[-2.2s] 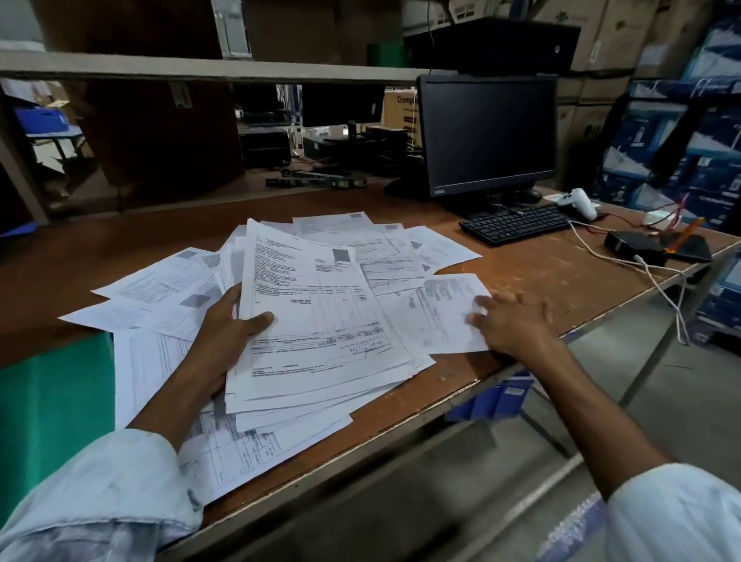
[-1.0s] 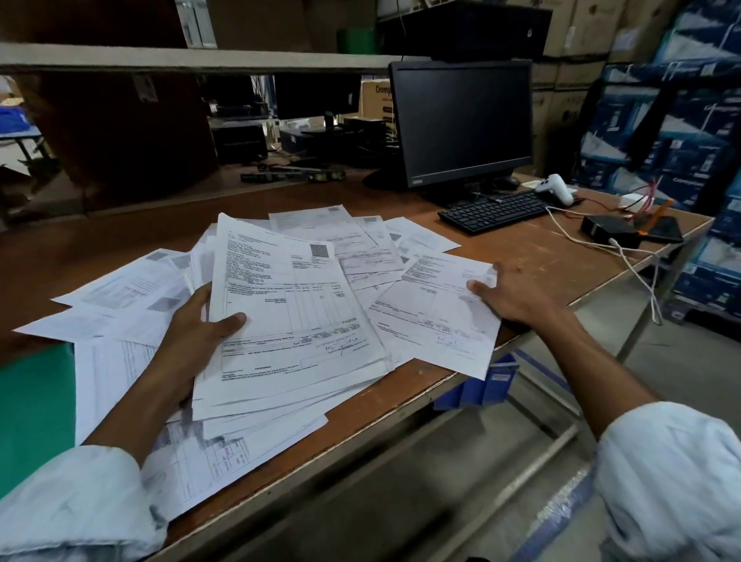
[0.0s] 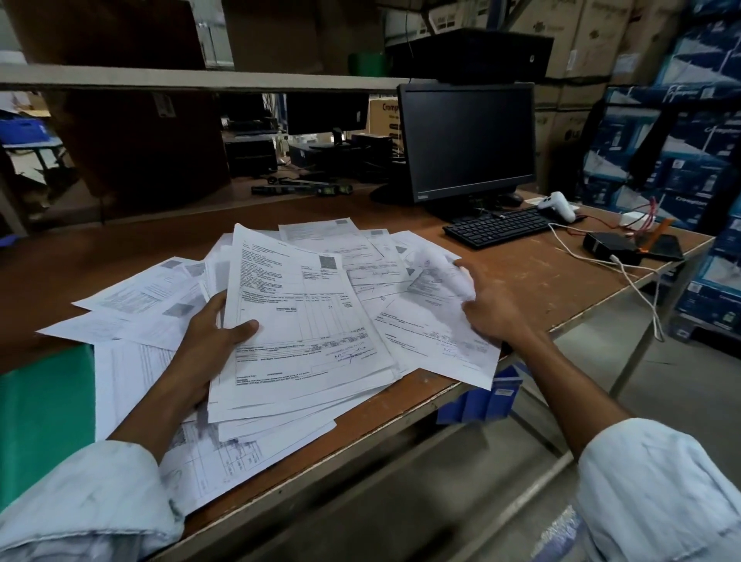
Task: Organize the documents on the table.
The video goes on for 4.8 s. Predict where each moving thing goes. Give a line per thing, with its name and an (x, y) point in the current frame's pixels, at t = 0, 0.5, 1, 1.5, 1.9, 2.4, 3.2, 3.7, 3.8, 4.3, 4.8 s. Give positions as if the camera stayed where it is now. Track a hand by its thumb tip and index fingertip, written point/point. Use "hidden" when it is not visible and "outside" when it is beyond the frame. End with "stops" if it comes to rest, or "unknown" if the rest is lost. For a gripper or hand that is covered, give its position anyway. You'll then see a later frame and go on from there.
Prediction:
stack of printed papers: (303, 336) (293, 370) (300, 354) (297, 338) (296, 340) (303, 340) (300, 366) (302, 345) stops
signed invoice sheet: (438, 316) (367, 198) (304, 311) (290, 309) (290, 307) (299, 323) hidden hidden hidden hidden hidden
printed invoice sheet: hidden hidden hidden (379, 284) (413, 298) (411, 286) (299, 307) (294, 324) stops
printed invoice sheet: hidden hidden hidden hidden hidden hidden hidden (377, 288) (394, 304) (409, 303) (406, 304)
left hand: (258, 320)/(247, 290) (251, 323)/(261, 299) (254, 316)/(259, 301) (246, 322)/(243, 293) (247, 319)/(242, 292) (263, 326)/(253, 282) (226, 283)/(250, 289) (244, 323)/(219, 278) (244, 324)/(238, 280) (247, 321)/(249, 284) (245, 324)/(248, 286)
right hand: (471, 304)/(457, 263) (412, 193)/(417, 140) (326, 279)/(322, 259) (391, 295)/(397, 296) (444, 298)/(472, 301) (445, 286)/(443, 277) (341, 324)/(338, 312) (387, 305)/(395, 310) (425, 311)/(435, 323) (435, 309)/(454, 314) (453, 313)/(449, 279)

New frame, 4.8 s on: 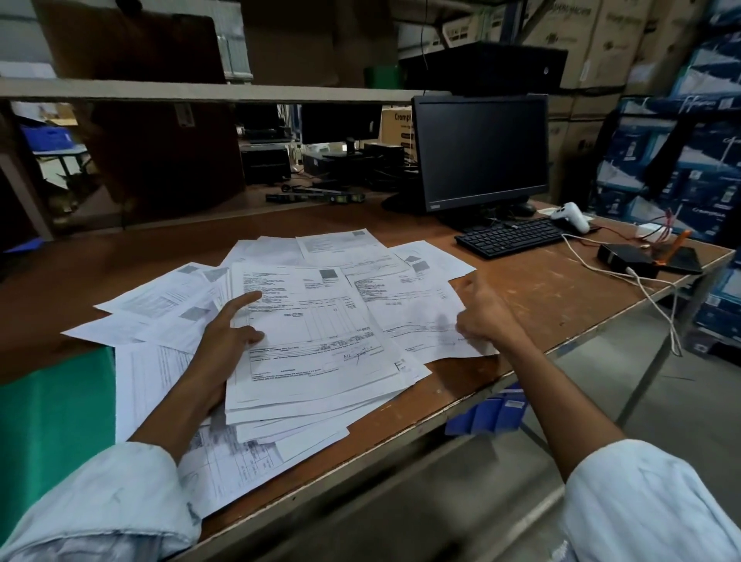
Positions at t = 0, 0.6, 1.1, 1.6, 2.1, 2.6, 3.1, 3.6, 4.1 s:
stack of printed papers: (315, 351) (314, 352) (310, 372) (313, 352) stops
printed invoice sheet: (419, 313) (444, 246) (331, 316) (309, 332) stops
printed invoice sheet: hidden hidden hidden (389, 291) (451, 311) (441, 325) (437, 316) (436, 319) (439, 168)
left hand: (261, 330)/(264, 293) (282, 331)/(269, 300) (241, 288)/(266, 295) (254, 326)/(263, 299) (251, 327)/(264, 300) (255, 327)/(267, 298) (255, 326)/(268, 298) (255, 327)/(272, 299) (265, 322)/(271, 303)
right hand: (466, 323)/(463, 289) (476, 229)/(457, 202) (363, 322)/(366, 300) (376, 311)/(384, 297) (461, 299)/(485, 291) (449, 318)/(479, 323) (449, 301)/(442, 265) (458, 276)/(455, 277) (470, 171)/(469, 143)

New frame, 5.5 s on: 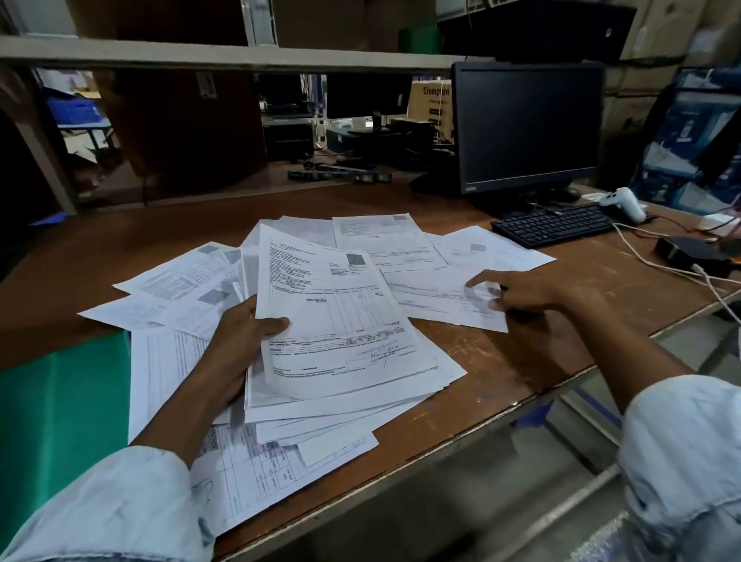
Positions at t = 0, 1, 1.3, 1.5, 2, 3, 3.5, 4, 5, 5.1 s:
creased invoice sheet: (446, 292) (451, 271) (495, 276) (511, 296) (502, 268) (335, 314) (334, 318) (334, 321) hidden hidden
invoice sheet with QR code: (384, 241) (384, 241) (384, 241) (384, 241) (384, 241) (384, 241) (380, 235) (409, 230) (339, 339) (344, 335)
left hand: (286, 324)/(290, 296) (286, 325)/(290, 296) (286, 324)/(289, 296) (287, 323)/(288, 295) (288, 317)/(251, 260) (298, 319)/(272, 275) (297, 326)/(300, 289) (296, 325)/(302, 292) (293, 298)/(298, 293) (298, 324)/(297, 297)
right hand: (490, 303)/(471, 288) (466, 270)/(481, 257) (531, 270)/(542, 262) (550, 287)/(562, 265) (543, 272)/(537, 253) (375, 288)/(373, 280) (414, 262)/(432, 255) (458, 238)/(460, 233) (379, 334)/(383, 291) (384, 302)/(396, 272)

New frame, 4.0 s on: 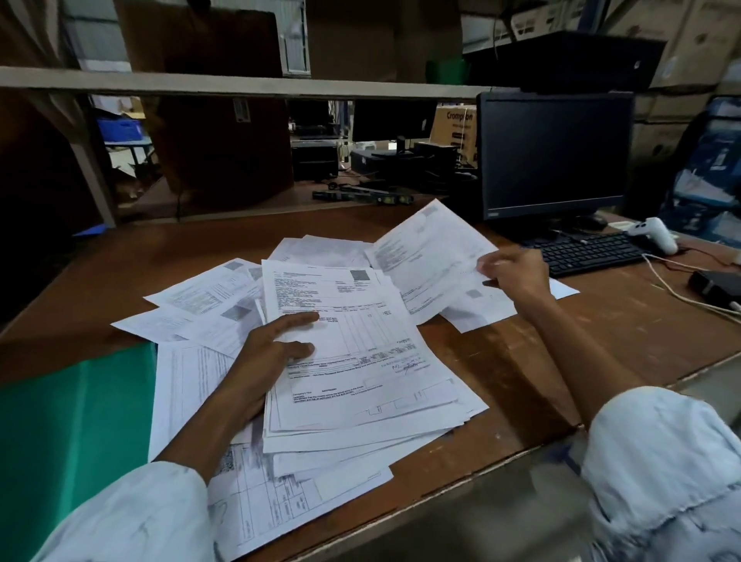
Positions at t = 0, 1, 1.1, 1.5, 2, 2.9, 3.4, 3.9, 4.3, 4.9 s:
stack of printed papers: (353, 362) (360, 378) (362, 379) (353, 368) (352, 366) (354, 357) (355, 358) (356, 400) (304, 275) (312, 169)
invoice sheet with QR code: (431, 261) (366, 356) (367, 354) (351, 342) (357, 345) (354, 341) (348, 344) hidden hidden hidden
sheet with round stamp and QR code: (492, 304) (492, 304) (492, 304) (481, 294) (505, 315) (476, 316) (469, 314) (368, 317) (284, 243) (289, 120)
itemized invoice sheet: (188, 382) (188, 382) (188, 382) (188, 382) (188, 382) (188, 382) (188, 382) (188, 382) (188, 382) (324, 375)
form with triangular stamp: (278, 504) (278, 504) (278, 504) (278, 504) (278, 504) (278, 504) (278, 504) (278, 504) (278, 504) (236, 502)
left hand: (313, 346)/(321, 313) (311, 319)/(317, 315) (315, 346)/(315, 318) (293, 332)/(276, 296) (290, 332)/(299, 300) (292, 328)/(305, 298) (293, 328)/(310, 302) (259, 279)/(308, 288) (260, 263)/(250, 234) (261, 168)/(253, 140)
right hand: (478, 265)/(481, 260) (395, 360)/(401, 316) (402, 327)/(415, 298) (450, 320)/(452, 319) (488, 329)/(519, 317) (510, 351)/(509, 296) (505, 306)/(482, 287) (414, 314)/(409, 301) (435, 324)/(417, 314) (175, 403)/(186, 357)

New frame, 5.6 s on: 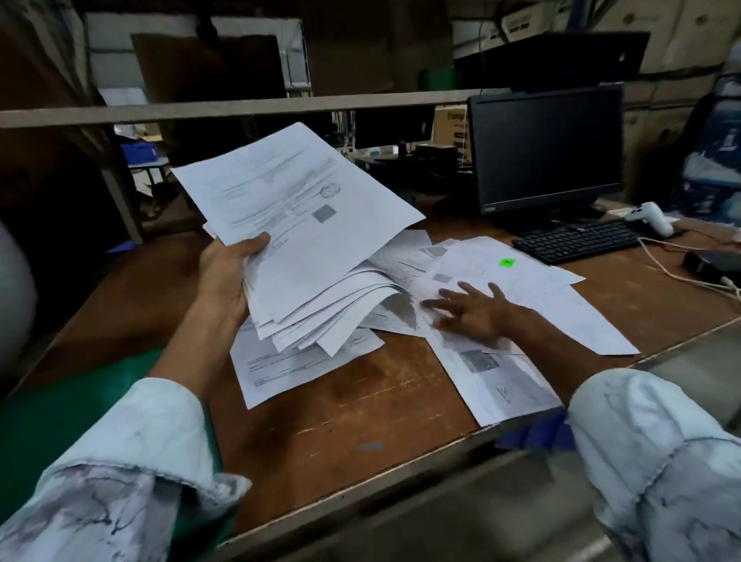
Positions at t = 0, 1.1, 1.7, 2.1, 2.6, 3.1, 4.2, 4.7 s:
stack of printed papers: (307, 246) (355, 358) (358, 353) (358, 350) (357, 351) (361, 367) (355, 355) (359, 353)
sheet with round stamp and QR code: (299, 212) (353, 332) (356, 331) (354, 331) (348, 328) hidden hidden hidden
sheet with green sticker: (492, 269) (480, 275) (470, 276) (458, 282) (473, 248) (362, 321) (356, 331) (357, 329)
sheet with printed table: hidden hidden hidden hidden hidden (481, 269) (464, 291) (473, 279)
itemized invoice sheet: (556, 319) (489, 323) stops
form with triangular stamp: (498, 377) (534, 378) (492, 385) stops
left hand: (269, 241)/(263, 220) (324, 329)/(290, 282) (322, 335)/(320, 301) (323, 335)/(320, 301) (323, 335)/(320, 302) (294, 292)/(315, 300) (317, 326)/(321, 301) (316, 325)/(318, 301)
right hand: (430, 318)/(423, 299) (443, 328)/(446, 318) (462, 306)/(500, 289) (487, 314)/(493, 293) (481, 232)/(466, 217) (403, 315)/(399, 303) (495, 292)/(528, 291) (511, 263)/(504, 262)

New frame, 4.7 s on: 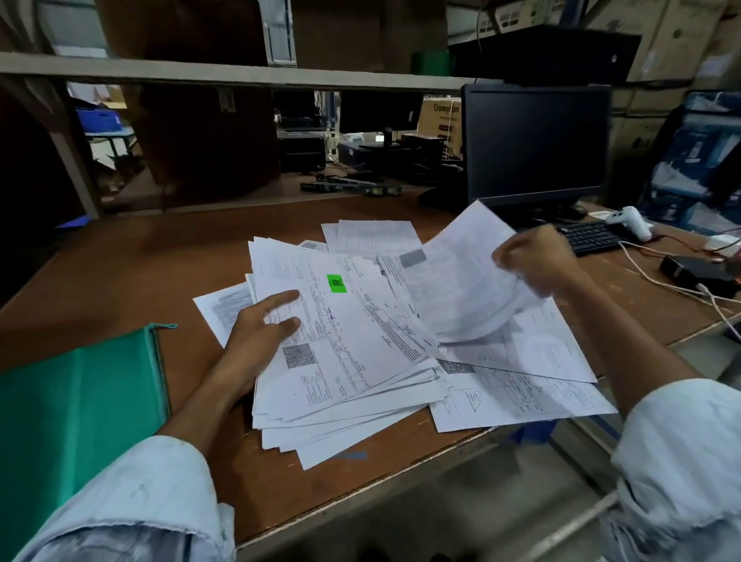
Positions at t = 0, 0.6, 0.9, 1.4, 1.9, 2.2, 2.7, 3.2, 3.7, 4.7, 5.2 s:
stack of printed papers: (342, 350) (341, 370) (341, 361) (337, 353) (339, 354) (337, 359) (341, 362) (337, 352) (339, 351) (339, 352) (344, 364)
sheet with printed table: (465, 276) (340, 316) (334, 326) (336, 327) (334, 328) (321, 336) hidden hidden hidden hidden hidden
sheet with handwritten notes: hidden (451, 277) (451, 277) (444, 294) (460, 263) (408, 227) (350, 324) (345, 316) (349, 316) (323, 316) hidden
itemized invoice sheet: (527, 345) (527, 345) (527, 345) (527, 345) (527, 345) (527, 345) (527, 345) (497, 322) (513, 308) (405, 201) (348, 323)
left hand: (296, 319)/(299, 293) (268, 279)/(298, 295) (300, 325)/(304, 297) (301, 318)/(294, 277) (299, 312)/(299, 289) (307, 328)/(300, 290) (299, 317)/(301, 297) (296, 317)/(277, 280) (295, 318)/(270, 270) (296, 320)/(308, 294) (268, 275)/(303, 292)
right hand: (504, 260)/(497, 259) (383, 303)/(380, 292) (374, 305)/(379, 290) (459, 305)/(506, 278) (472, 242)/(466, 239) (447, 221)/(440, 190) (380, 320)/(380, 297) (499, 311)/(540, 308) (529, 307)/(522, 300) (458, 205)/(471, 186) (388, 312)/(380, 291)

